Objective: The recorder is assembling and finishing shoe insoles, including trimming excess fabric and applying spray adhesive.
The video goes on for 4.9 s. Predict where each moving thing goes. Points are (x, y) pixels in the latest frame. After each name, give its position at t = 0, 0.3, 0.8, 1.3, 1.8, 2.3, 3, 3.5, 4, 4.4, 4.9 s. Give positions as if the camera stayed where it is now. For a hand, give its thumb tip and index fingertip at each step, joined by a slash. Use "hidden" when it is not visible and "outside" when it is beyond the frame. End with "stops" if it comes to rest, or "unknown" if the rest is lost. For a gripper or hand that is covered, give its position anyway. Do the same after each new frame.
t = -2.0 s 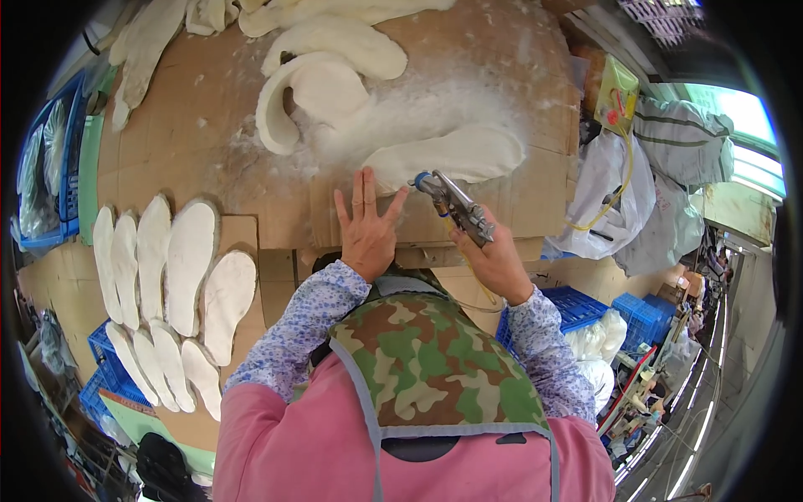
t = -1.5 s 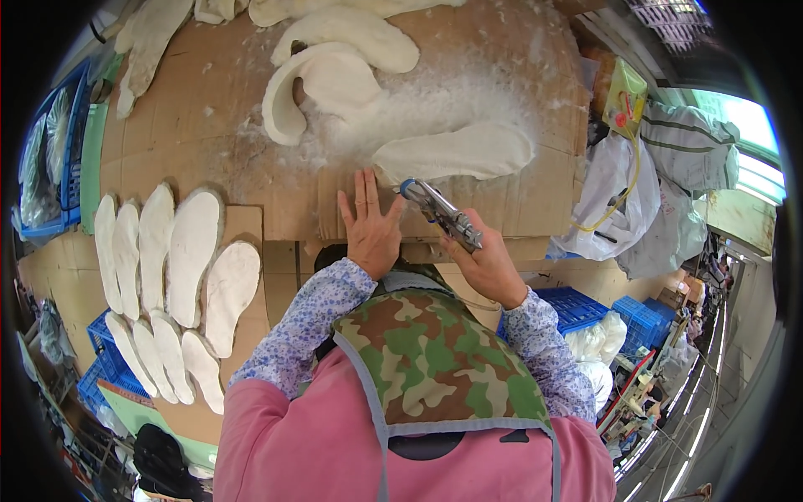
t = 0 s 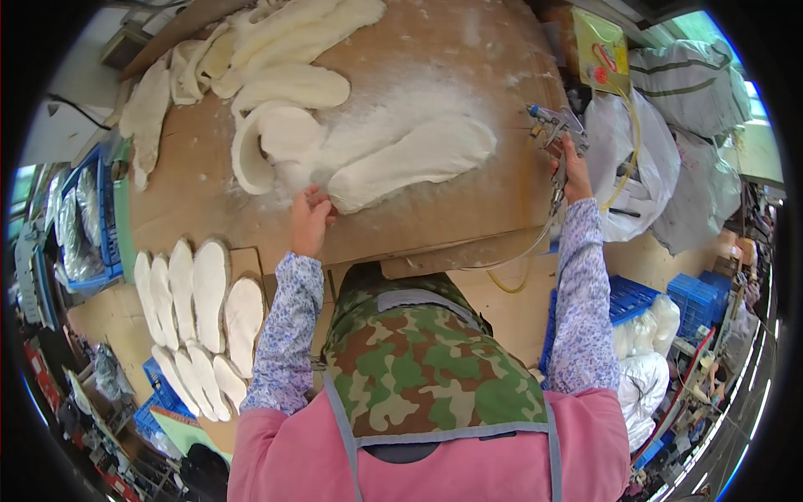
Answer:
metal spray gun with blue nozzle: (558, 131) (554, 130) (552, 129) (552, 129) (552, 129) (552, 129) (552, 129) (552, 129) (552, 129) (552, 131) (601, 152)
white fleece insole: (412, 161) (410, 161) (418, 160) (305, 274) (272, 394) (270, 391) (270, 391) (270, 391) hidden hidden hidden
white fleece insole: (276, 138) (276, 138) (276, 138) (276, 138) (276, 138) (276, 138) (276, 138) (260, 150) (437, 156) (444, 160) (427, 161)
left hand: (325, 201)/(316, 187) (329, 203)/(321, 192) (346, 194)/(338, 174) (278, 344)/(261, 340) (284, 424)/(279, 425) (284, 437)/(276, 437) (265, 188)/(242, 175) (214, 149)/(218, 136) (360, 167)/(359, 155) (422, 171)/(439, 146) (485, 187)/(507, 165)
right hand: (565, 136)/(552, 142) (560, 153)/(572, 149) (492, 134)/(488, 136) (388, 154)/(385, 147) (268, 344)/(272, 341) (286, 311)/(286, 312) (345, 144)/(347, 136) (305, 153)/(293, 135) (516, 136)/(514, 132) (548, 162)/(559, 159) (584, 190)/(580, 177)

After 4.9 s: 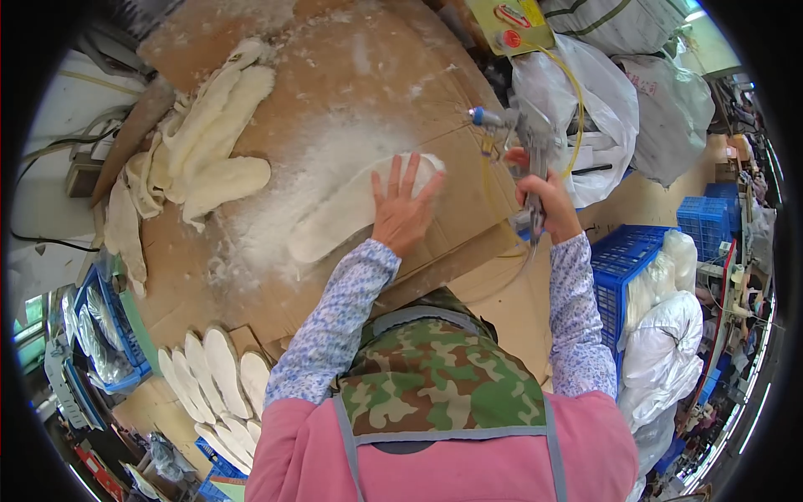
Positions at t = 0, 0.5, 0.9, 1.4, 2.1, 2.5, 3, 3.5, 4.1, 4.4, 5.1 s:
metal spray gun with blue nozzle: (524, 128) (462, 190) (462, 191) (436, 199) (379, 232) (337, 260) (324, 274) (400, 232) (490, 115) (479, 118) (479, 118)
white fleece insole: (361, 206) (361, 206) (361, 206) (361, 206) (361, 206) (361, 206) (361, 206) (363, 204) (359, 206) (270, 289) (247, 488)
left hand: (426, 208)/(438, 178) (413, 214)/(424, 187) (413, 212)/(426, 186) (388, 237)/(394, 206) (354, 264)/(356, 230) unknown
right hand: (523, 175)/(517, 161) (472, 228)/(463, 210) (474, 226)/(474, 211) (456, 231)/(461, 220) (413, 254)/(415, 244) (380, 276)/(379, 264) (368, 288)/(367, 273) (430, 258)/(431, 244) (507, 126)/(501, 131) (504, 125)/(506, 122) (233, 401)/(241, 408)

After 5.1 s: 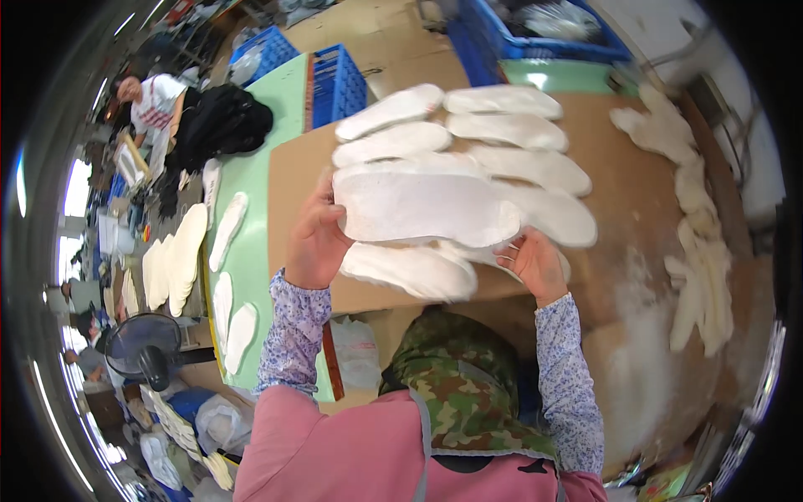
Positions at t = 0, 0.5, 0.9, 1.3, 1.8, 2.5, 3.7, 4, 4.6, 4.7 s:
white fleece insole: (427, 207) (218, 150) (264, 113) (295, 149) (314, 148) stops
white fleece insole: (685, 304) (685, 304) (685, 304) (685, 304) (685, 304) (680, 301) (629, 394) stops
left hand: (335, 212)/(354, 165) (230, 161)/(236, 142) (251, 157)/(254, 141) (277, 196)/(274, 188) (251, 188)/(246, 187) (616, 353)/(623, 345) (645, 346)/(653, 338) (612, 385)/(633, 385) (594, 359)/(623, 341) (597, 345)/(624, 325)
right hand: (530, 225)/(505, 219) (349, 145)/(346, 148) (393, 159)/(390, 162) (425, 196)/(422, 195) (509, 242)/(500, 241) (681, 261)/(685, 255) (623, 437)/(624, 428) (617, 421)/(632, 416) (604, 437)/(622, 445) (605, 466)/(616, 474)

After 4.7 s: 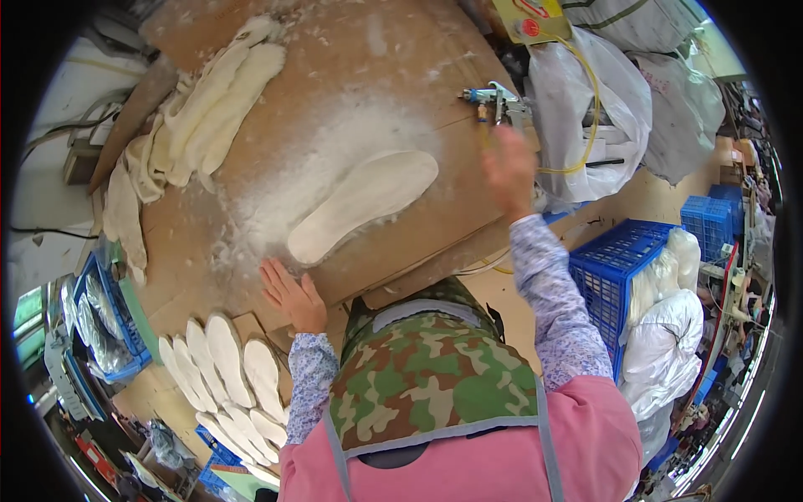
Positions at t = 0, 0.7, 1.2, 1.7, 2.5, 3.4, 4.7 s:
metal spray gun with blue nozzle: (504, 107) (531, 136) (388, 266) (476, 192) (480, 199) (426, 224) (339, 273)
left hand: (309, 275)/(275, 256) (302, 269)/(292, 244) (310, 281)/(307, 252) (350, 235)/(354, 213) (407, 211)/(423, 184) (374, 244)/(381, 213) (337, 285)/(324, 255)
right hand: (486, 158)/(501, 132) (543, 177)/(529, 157) (416, 299)/(402, 270) (479, 234)/(472, 217) (486, 237)/(488, 227) (444, 258)/(445, 245) (365, 296)/(359, 276)

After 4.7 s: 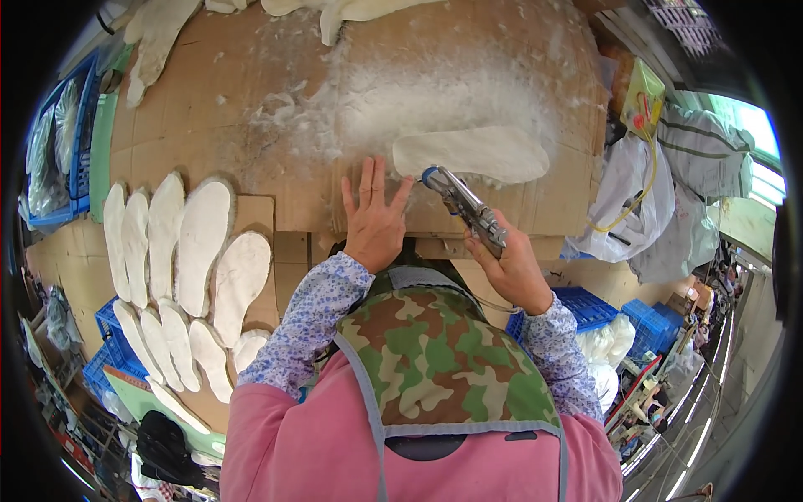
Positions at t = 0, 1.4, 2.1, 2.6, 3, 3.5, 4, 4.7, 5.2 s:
metal spray gun with blue nozzle: (464, 207) (585, 154) stops
white fleece insole: (470, 153) (541, 164) (270, 338) (198, 416) (204, 408) (197, 410) stops
left hand: (396, 215)/(406, 178) (485, 161)/(484, 127) (232, 432)/(205, 408) (237, 441)/(228, 438) (236, 423)/(232, 428) (234, 428)/(231, 429) (212, 422)/(216, 417) (237, 142)/(248, 157) (332, 24)/(331, 9)
right hand: (470, 243)/(472, 221) (555, 171)/(544, 165) (338, 221)/(320, 207) (166, 377)/(169, 374) (169, 369)/(168, 366) (156, 349)/(151, 347) (160, 353)/(168, 351) (444, 201)/(442, 197) (453, 203)/(452, 201)

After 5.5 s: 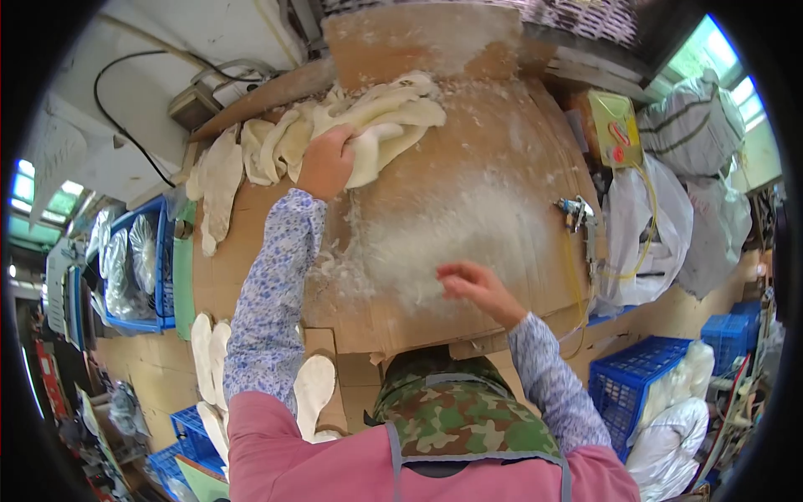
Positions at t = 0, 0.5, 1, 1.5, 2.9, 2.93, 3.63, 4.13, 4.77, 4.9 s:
metal spray gun with blue nozzle: (580, 218) (580, 218) (580, 218) (580, 218) (599, 292) (595, 295) (574, 312) (554, 322) (542, 328) (539, 330)
white fleece insole: (370, 136) (438, 270) (428, 282) (488, 279) (478, 288) stops
left hand: (346, 147)/(353, 133) (437, 337)/(460, 317) (422, 347)/(441, 334) (432, 316)/(444, 308) (506, 301)/(515, 274) (505, 301)/(514, 275) unknown
right hand: (453, 282)/(441, 272) (465, 241)/(458, 238) (420, 250)/(417, 240) (535, 269)/(532, 261) (592, 323)/(586, 307) (587, 327)/(583, 311) (569, 340)/(572, 331) (556, 348)/(557, 332) (546, 354)/(547, 340) (543, 356)/(544, 342)

